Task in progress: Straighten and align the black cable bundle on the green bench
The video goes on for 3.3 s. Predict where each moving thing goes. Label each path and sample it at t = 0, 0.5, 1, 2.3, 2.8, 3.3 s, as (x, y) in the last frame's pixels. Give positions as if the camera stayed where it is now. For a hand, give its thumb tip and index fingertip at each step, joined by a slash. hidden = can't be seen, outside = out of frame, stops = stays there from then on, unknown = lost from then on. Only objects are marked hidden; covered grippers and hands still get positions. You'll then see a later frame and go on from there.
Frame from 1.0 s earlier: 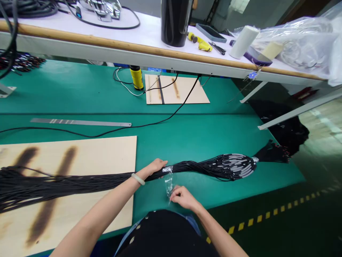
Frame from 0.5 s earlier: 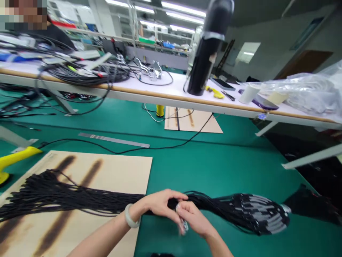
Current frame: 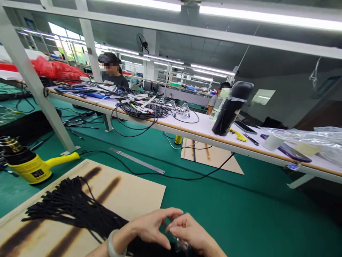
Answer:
black cable bundle with grey sleeves: (142, 247) (142, 247) (142, 247) (142, 247) outside outside
clear plastic wrap strip: (181, 244) (154, 179) (145, 118) hidden hidden hidden
left hand: (169, 253)/(181, 217) (146, 174)/(145, 176) (136, 115)/(137, 116) (159, 202)/(155, 183) outside outside
right hand: (170, 231)/(170, 239) (155, 179)/(158, 184) (155, 120)/(155, 121) outside outside outside

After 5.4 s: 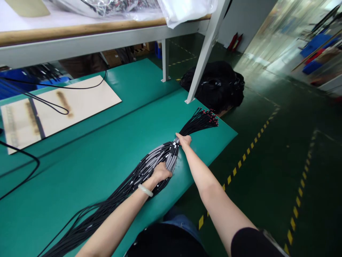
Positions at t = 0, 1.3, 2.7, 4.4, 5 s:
black cable bundle with grey sleeves: (140, 175) (137, 187) (135, 190) (140, 193) (137, 196)

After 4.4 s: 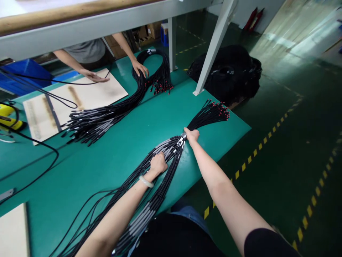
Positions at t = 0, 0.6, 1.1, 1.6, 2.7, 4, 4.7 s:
black cable bundle with grey sleeves: (149, 184) (145, 186) (141, 195) (139, 205) (132, 211) (136, 208) (137, 204)
left hand: (162, 163)/(163, 158) (161, 172)/(161, 168) (136, 204)/(138, 197) unknown
right hand: (185, 128)/(188, 131) (185, 128)/(187, 132) (186, 128)/(188, 132) (185, 129)/(188, 133) (144, 191)/(144, 192) (172, 152)/(172, 154) (174, 146)/(171, 144)

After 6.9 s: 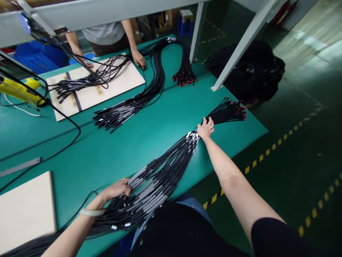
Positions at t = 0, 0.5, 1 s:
black cable bundle with grey sleeves: (150, 187) (149, 188) (158, 182)
left hand: (127, 193)/(130, 191) (128, 189)/(128, 182) (172, 160)/(165, 152)
right hand: (200, 125)/(204, 118) (199, 125)/(205, 119) (185, 173)/(185, 164)

